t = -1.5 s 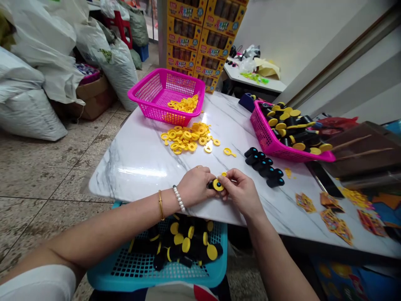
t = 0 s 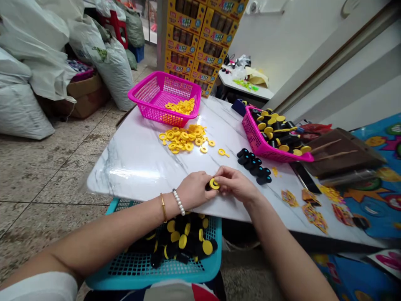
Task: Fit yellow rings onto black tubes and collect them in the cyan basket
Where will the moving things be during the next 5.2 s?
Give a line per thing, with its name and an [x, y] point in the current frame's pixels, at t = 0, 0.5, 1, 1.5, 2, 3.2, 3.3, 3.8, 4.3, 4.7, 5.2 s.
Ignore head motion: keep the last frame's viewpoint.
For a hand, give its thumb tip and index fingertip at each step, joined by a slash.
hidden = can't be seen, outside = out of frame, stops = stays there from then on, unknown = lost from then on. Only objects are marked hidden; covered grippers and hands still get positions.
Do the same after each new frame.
black tube: [209, 185] [211, 209] hidden hidden hidden hidden hidden hidden hidden hidden hidden
yellow ring with cap: [214, 183] [214, 206] hidden hidden hidden hidden hidden hidden hidden hidden hidden
black tube: [242, 153] [242, 153] [242, 153] [243, 151] [218, 180] [214, 182] [215, 180] [215, 184] [217, 188] [195, 232] hidden
yellow ring with cap: [222, 152] [222, 152] [222, 151] [227, 186] [219, 208] [219, 183] [220, 182] [220, 185] [221, 187] [199, 228] hidden
yellow ring with cap: hidden hidden hidden hidden hidden hidden hidden hidden hidden [206, 147] [243, 185]
left hand: [218, 189]/[216, 187] [211, 216]/[210, 200] [230, 153]/[227, 146] [241, 153]/[246, 149] [219, 187]/[223, 178] [223, 189]/[223, 179] [222, 188]/[222, 181] [225, 195]/[218, 185] [225, 201]/[219, 181] [204, 153]/[207, 149] [239, 189]/[243, 191]
right hand: [215, 175]/[218, 177] [209, 211]/[212, 206] [217, 164]/[223, 152] [226, 202]/[233, 188] [231, 210]/[226, 208] [227, 177]/[226, 178] [235, 175]/[229, 175] [224, 175]/[226, 181] [217, 184]/[218, 180] [196, 243]/[201, 231] [241, 178]/[237, 181]

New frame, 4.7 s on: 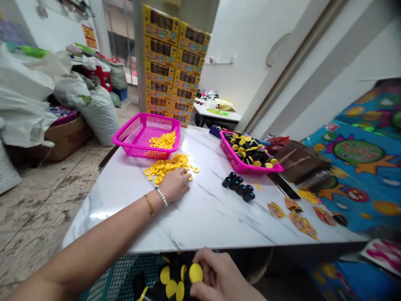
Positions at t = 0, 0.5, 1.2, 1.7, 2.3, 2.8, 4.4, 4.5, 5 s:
black tube: [226, 182] [226, 182] [207, 209] [203, 210] [204, 211] [203, 209] [207, 219] [209, 219] [183, 285]
yellow ring with cap: [190, 177] [228, 210] [226, 218] [211, 208] [211, 210] [211, 206] [212, 219] [217, 219] [185, 295]
left hand: [189, 184]/[191, 179] [226, 215]/[229, 217] [210, 216]/[211, 207] [211, 218]/[209, 213] [214, 215]/[211, 212] [214, 207]/[207, 213] [214, 225]/[208, 216] [219, 231]/[212, 219] outside/[200, 275]
right hand: [193, 294]/[196, 275] [225, 204]/[223, 207] [225, 216]/[229, 218] [210, 202]/[216, 205] [212, 203]/[216, 207] [209, 200]/[216, 205] [210, 215]/[210, 215] [215, 222]/[211, 223] outside/[186, 299]

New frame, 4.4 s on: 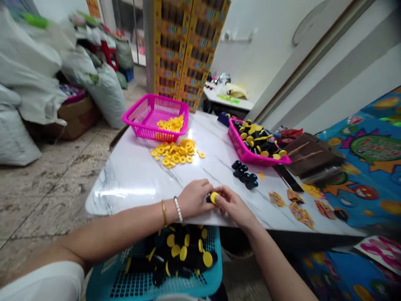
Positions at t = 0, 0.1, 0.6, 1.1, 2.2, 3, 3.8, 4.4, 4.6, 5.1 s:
black tube: [209, 198] [213, 198] [191, 250] hidden hidden hidden hidden hidden hidden hidden
yellow ring with cap: [214, 198] [219, 198] [186, 254] hidden hidden hidden hidden hidden hidden hidden
black tube: [238, 173] [238, 173] [238, 173] [238, 173] [238, 173] [220, 197] [220, 199] [216, 199] [216, 199] [220, 195]
yellow ring with cap: hidden hidden hidden hidden [247, 210] [230, 203] [228, 198] [222, 199] stops
left hand: [216, 203]/[211, 195] [220, 208]/[215, 198] [191, 260]/[199, 242] unknown
right hand: [213, 194]/[213, 195] [218, 199]/[213, 201] [185, 271]/[187, 257] [191, 259]/[188, 229] [245, 213]/[246, 208] [233, 199]/[231, 200] [227, 189]/[229, 195] [223, 190]/[225, 194] [221, 190]/[224, 194] [224, 191]/[225, 197]

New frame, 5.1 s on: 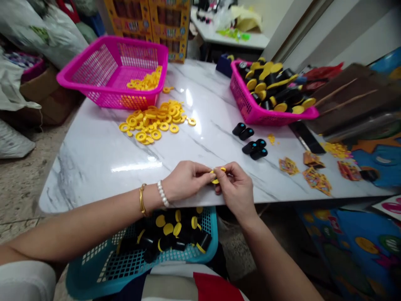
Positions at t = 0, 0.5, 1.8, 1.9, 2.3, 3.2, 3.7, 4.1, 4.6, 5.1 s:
black tube: [212, 174] [206, 175] [183, 247] [187, 248] hidden hidden hidden hidden hidden hidden
yellow ring with cap: [217, 176] [214, 172] [187, 245] [192, 251] hidden hidden hidden hidden hidden hidden
black tube: [239, 130] [239, 130] [239, 130] [239, 130] [239, 130] [208, 166] [201, 170] [201, 169] [201, 176] [200, 209]
yellow ring with cap: hidden hidden [173, 129] [173, 127] [236, 179] [227, 179] [209, 171] [209, 167] [208, 177] [210, 212]
left hand: [217, 176]/[216, 183] [219, 185]/[214, 179] [172, 140]/[170, 133] [174, 137]/[172, 134] [230, 187]/[233, 184] [211, 171]/[214, 162] [208, 180]/[208, 175] [213, 175]/[210, 174] [210, 182]/[213, 176] [205, 222]/[198, 199]
right hand: [216, 168]/[219, 175] [211, 173]/[212, 169] [189, 248]/[192, 228] [193, 239]/[194, 223] [240, 169]/[230, 168] [228, 175]/[226, 174] [208, 164]/[215, 167] [210, 166]/[216, 170] [206, 169]/[212, 170] [203, 212]/[205, 209]

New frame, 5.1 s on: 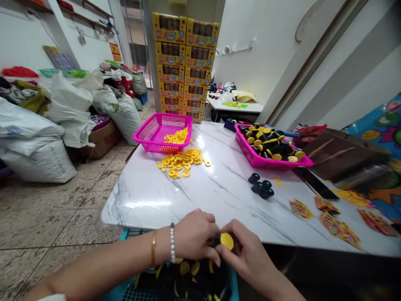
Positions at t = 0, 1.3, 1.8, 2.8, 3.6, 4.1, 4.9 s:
black tube: [254, 178] [242, 181] [212, 208] hidden [215, 210] [213, 212] hidden
yellow ring with cap: hidden [253, 213] [220, 208] [222, 203] [221, 209] [219, 212] hidden
left hand: [223, 251]/[216, 230] [241, 187]/[243, 182] [220, 215]/[221, 208] [221, 203]/[218, 215] [222, 215]/[219, 210] [219, 220]/[215, 212] [182, 177]/[181, 177]
right hand: [221, 240]/[223, 238] [257, 212]/[254, 211] [220, 203]/[221, 204] [219, 199]/[222, 203] [221, 203]/[221, 204] [220, 207]/[220, 208] [212, 243]/[209, 233]

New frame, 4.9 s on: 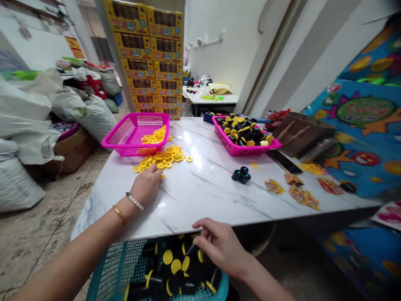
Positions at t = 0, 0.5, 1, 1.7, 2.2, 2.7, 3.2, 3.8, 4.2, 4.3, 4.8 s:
black tube: [236, 176] [236, 176] [236, 176] [237, 174] [190, 197] [191, 204] [187, 205] [190, 204] [192, 204] [191, 206] [191, 252]
yellow ring with cap: hidden [174, 171] [195, 176] [213, 215] [209, 210] [193, 202] [192, 198] [193, 200] [193, 201] [195, 203] [195, 247]
yellow ring with cap: hidden [169, 177] [186, 188] [175, 173] [175, 173] [175, 173] [175, 173] [175, 173] [175, 173] [175, 173] hidden
left hand: [163, 176]/[163, 176] [167, 176]/[171, 171] [186, 187]/[190, 186] [242, 182]/[238, 169] [194, 202]/[195, 193] [196, 209]/[194, 200] [196, 201]/[193, 207] [198, 208]/[194, 202] [200, 207]/[191, 204] [200, 213]/[191, 205] [182, 179]/[181, 179]
right hand: [196, 237]/[194, 227] [224, 204]/[222, 203] [207, 190]/[200, 183] [217, 227]/[211, 220] [216, 230]/[208, 214] [192, 196]/[194, 197] [189, 194]/[194, 197] [192, 190]/[194, 196] [189, 198]/[191, 199] [190, 208]/[192, 204] [189, 255]/[189, 241]

